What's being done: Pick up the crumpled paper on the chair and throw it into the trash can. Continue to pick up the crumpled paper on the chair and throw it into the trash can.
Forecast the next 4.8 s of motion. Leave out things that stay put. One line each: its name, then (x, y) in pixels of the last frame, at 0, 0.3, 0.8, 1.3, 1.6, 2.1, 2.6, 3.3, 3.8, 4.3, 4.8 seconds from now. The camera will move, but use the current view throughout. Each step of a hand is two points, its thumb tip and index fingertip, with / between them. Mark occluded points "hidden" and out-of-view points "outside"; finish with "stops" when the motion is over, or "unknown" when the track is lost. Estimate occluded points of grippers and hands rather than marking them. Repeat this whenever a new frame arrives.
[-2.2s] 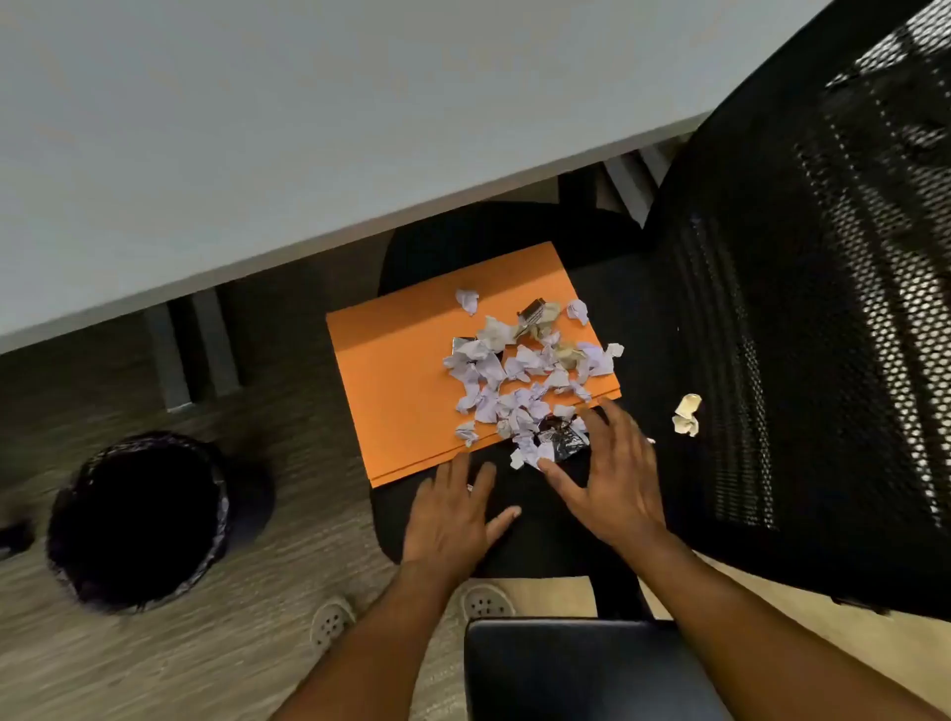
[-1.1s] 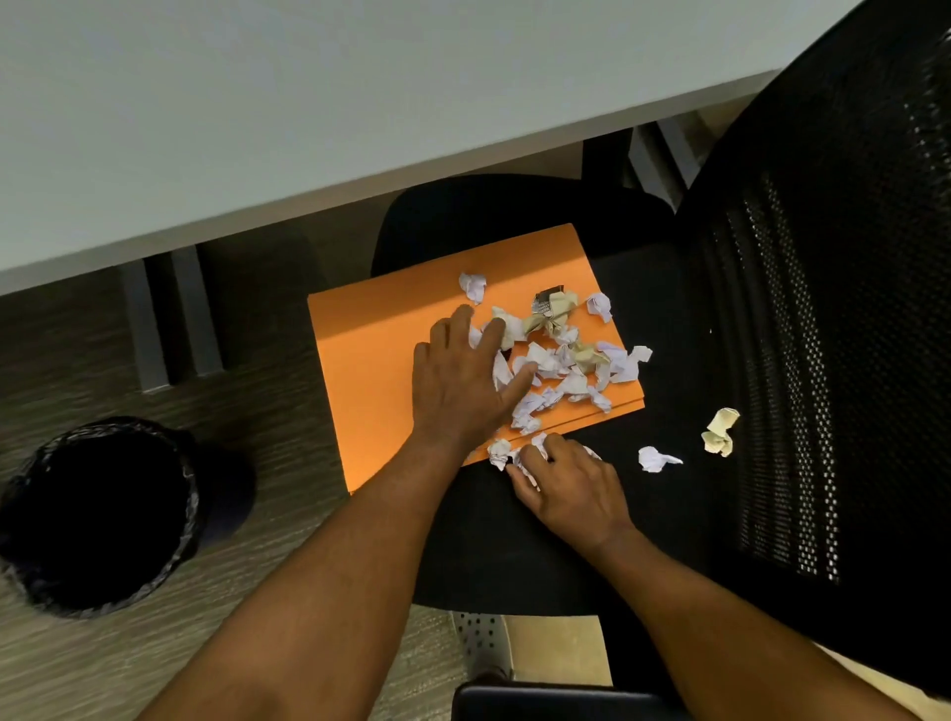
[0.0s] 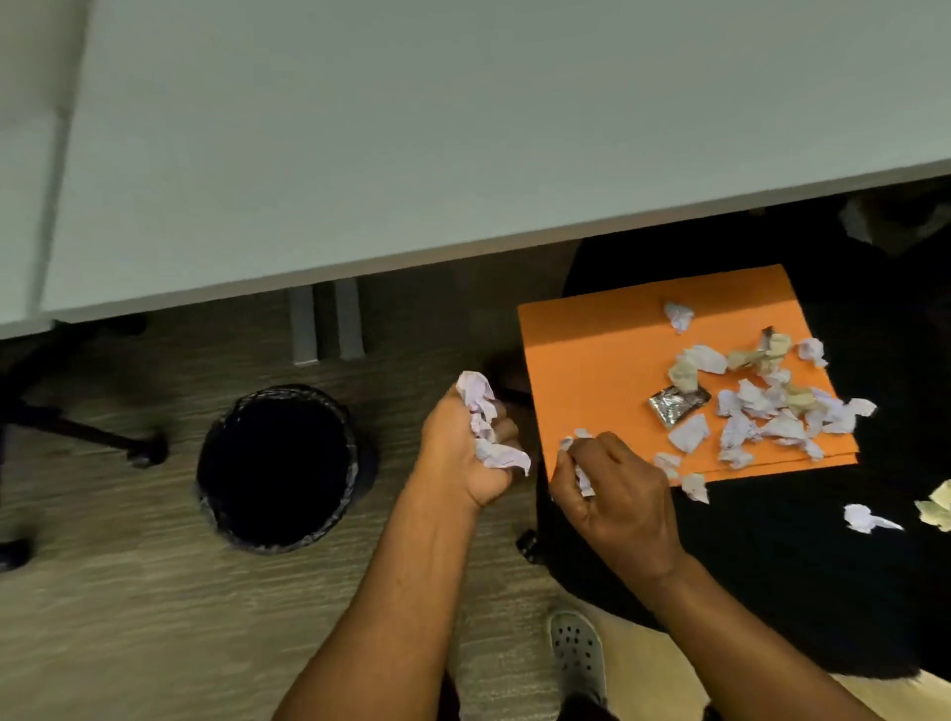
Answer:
bunch of crumpled white paper: (484, 424) (292, 481) (266, 493) (315, 467) stops
small bunch of white paper scraps: (580, 464) (335, 463) (252, 476) (270, 481) (279, 484) hidden hidden hidden hidden hidden hidden
crumpled white paper with foil scrap: (684, 416) (684, 416) (684, 416) (684, 416) (684, 416) (684, 416) (684, 416) (684, 410) (688, 430) (674, 386) (497, 377)
bunch of crumpled white paper: (780, 416) (780, 416) (780, 416) (780, 416) (780, 416) (780, 416) (780, 416) (739, 401) (721, 419) (737, 395) (607, 376)
left hand: (495, 396)/(485, 408) (252, 446)/(256, 462) (211, 480)/(233, 477) (252, 492)/(238, 483) (245, 496)/(234, 483) (284, 493)/(281, 465) (610, 486)/(565, 414) (748, 469)/(718, 395) (739, 454)/(693, 448) (731, 405)/(694, 425) (509, 393)/(509, 416)
right hand: (569, 445)/(575, 462) (322, 454)/(335, 467) (245, 472)/(256, 474) (270, 488)/(275, 463) (271, 490)/(282, 459) (308, 490)/(330, 443) (627, 450)/(647, 406) (736, 420)/(760, 376) (744, 418)/(757, 427) (807, 395)/(799, 421) (633, 371)/(635, 400)

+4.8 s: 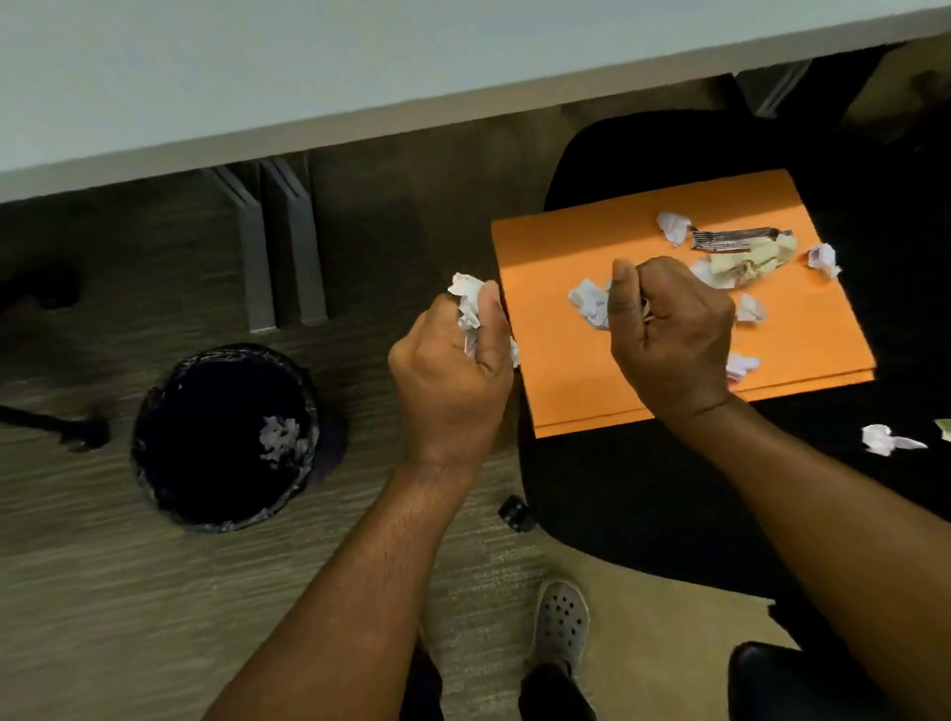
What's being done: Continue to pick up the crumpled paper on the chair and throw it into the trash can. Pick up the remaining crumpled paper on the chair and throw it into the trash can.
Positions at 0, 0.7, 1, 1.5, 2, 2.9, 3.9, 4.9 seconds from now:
crumpled white paper with foil scrap: (470, 309) (205, 439) (226, 427) (268, 435) (268, 435) (268, 435) hidden hidden
bunch of crumpled white paper: (594, 303) (250, 416) (251, 420) (292, 433) (292, 433) hidden hidden hidden
brown wrapper with white paper scraps: (728, 241) (728, 241) (728, 241) (728, 241) (728, 241) (728, 241) (714, 244) (693, 293)
crumpled yellow and white paper: (944, 430) (944, 430) (944, 430) (944, 430) (944, 430) (944, 430) hidden (730, 290)
left hand: (480, 287)/(482, 323) (122, 436)/(139, 468) (162, 430)/(172, 449) (193, 472)/(174, 461) (234, 449)/(221, 428) (614, 356)/(581, 304) (764, 308)/(733, 229) (685, 290)/(656, 293)
right hand: (633, 260)/(634, 303) (159, 401)/(195, 417) (170, 411)/(207, 415) (210, 459)/(231, 424) (228, 451)/(260, 407) (819, 353)/(857, 314) (830, 405)/(842, 421) (741, 277)/(747, 270)

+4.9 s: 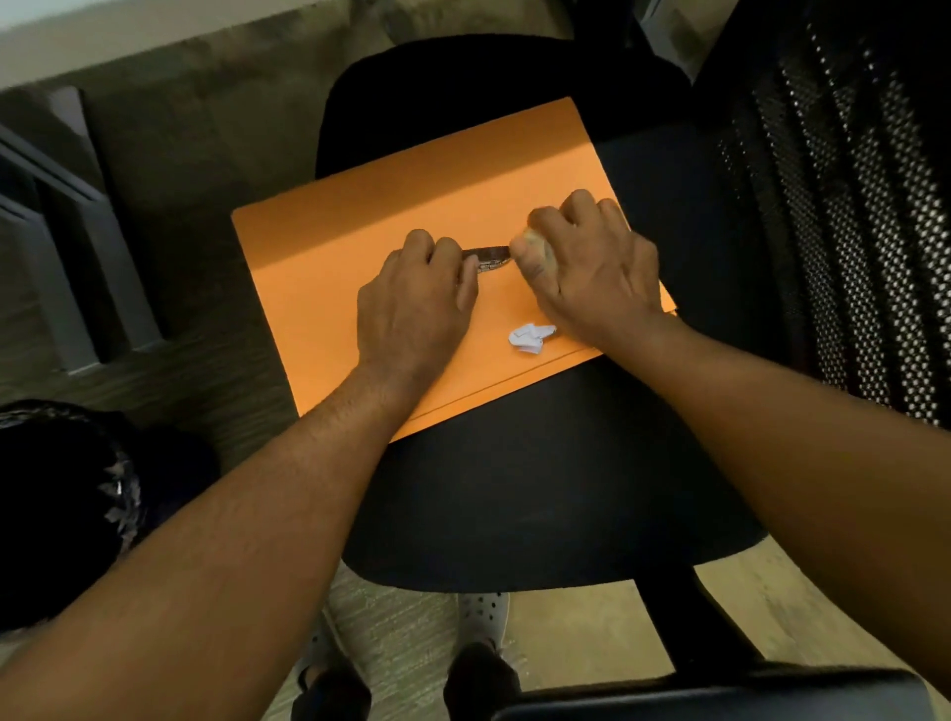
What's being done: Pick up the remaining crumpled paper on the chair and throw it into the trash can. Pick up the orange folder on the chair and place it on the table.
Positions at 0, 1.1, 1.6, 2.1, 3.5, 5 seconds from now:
brown wrapper with white paper scraps: (484, 259) (169, 311) outside outside hidden hidden
crumpled yellow and white paper: (532, 247) (518, 268) (501, 328) (140, 279) hidden hidden
orange folder: (453, 271) (453, 271) (453, 271) (453, 271) (453, 271) (547, 315)
left hand: (468, 259)/(444, 266) (142, 271)/(149, 286) outside outside outside (377, 361)/(354, 317)
right hand: (519, 235)/(540, 222) (487, 232)/(508, 274) (456, 305)/(523, 308) (128, 238)/(180, 279) outside/(24, 456) (662, 350)/(670, 342)

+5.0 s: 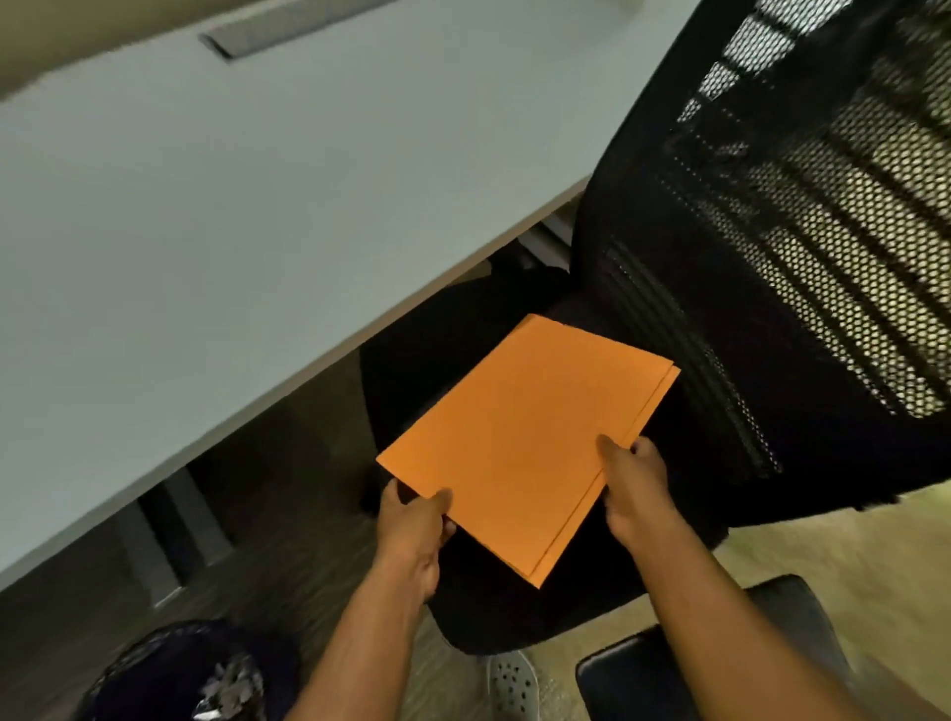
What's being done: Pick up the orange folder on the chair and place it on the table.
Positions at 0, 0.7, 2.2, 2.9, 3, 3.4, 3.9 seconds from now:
orange folder: (532, 439) (409, 317) (160, 139) (163, 125) (158, 122) (147, 102) (155, 102)
left hand: (446, 496)/(422, 475) (270, 507)/(302, 453) (64, 167)/(58, 157) (154, 197)/(104, 178) (153, 192)/(103, 178) (145, 177)/(91, 160) (155, 206)/(130, 203)
right hand: (600, 438)/(604, 431) (294, 223)/(402, 175) (257, 143)/(256, 124) (235, 125)/(268, 113) (230, 120)/(262, 105) (229, 123)/(262, 104) (250, 180)/(285, 155)

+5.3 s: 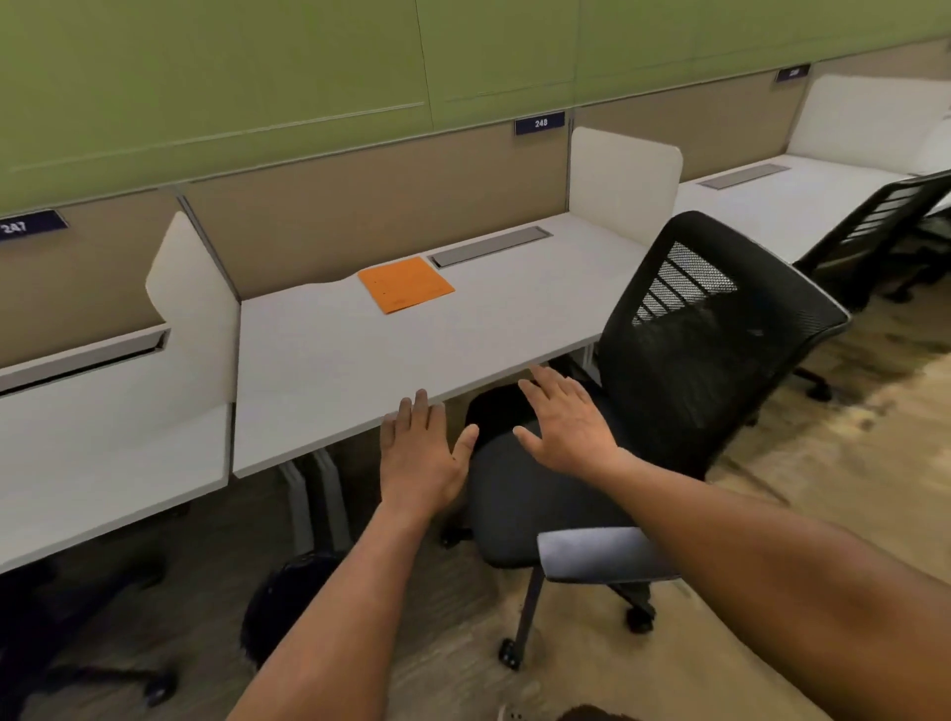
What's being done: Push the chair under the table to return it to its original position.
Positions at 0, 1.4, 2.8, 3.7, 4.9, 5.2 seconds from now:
black mesh-back office chair: (646, 401) (632, 391) (607, 488) (590, 427) (538, 360) (545, 353)
left hand: (471, 425)/(437, 397) (861, 322)/(815, 330) (542, 385)/(548, 446) (510, 313)/(446, 311) (445, 275)/(399, 280) (449, 272)/(404, 280)
right hand: (515, 426)/(524, 376) (794, 290)/(773, 288) (794, 305)/(772, 298) (695, 257)/(678, 253) (601, 228)/(599, 231) (606, 219)/(607, 224)

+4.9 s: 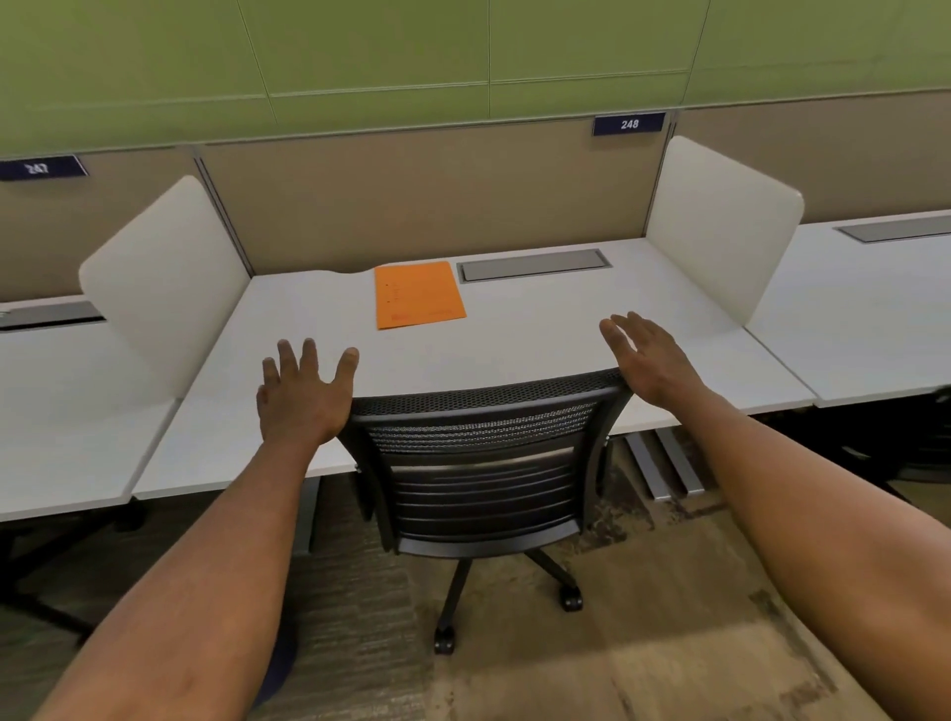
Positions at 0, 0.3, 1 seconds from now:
left hand: (352, 353)/(305, 340) (357, 351)/(312, 341) (404, 338)/(373, 331)
right hand: (605, 327)/(613, 319) (616, 315)/(630, 311) (566, 314)/(580, 303)

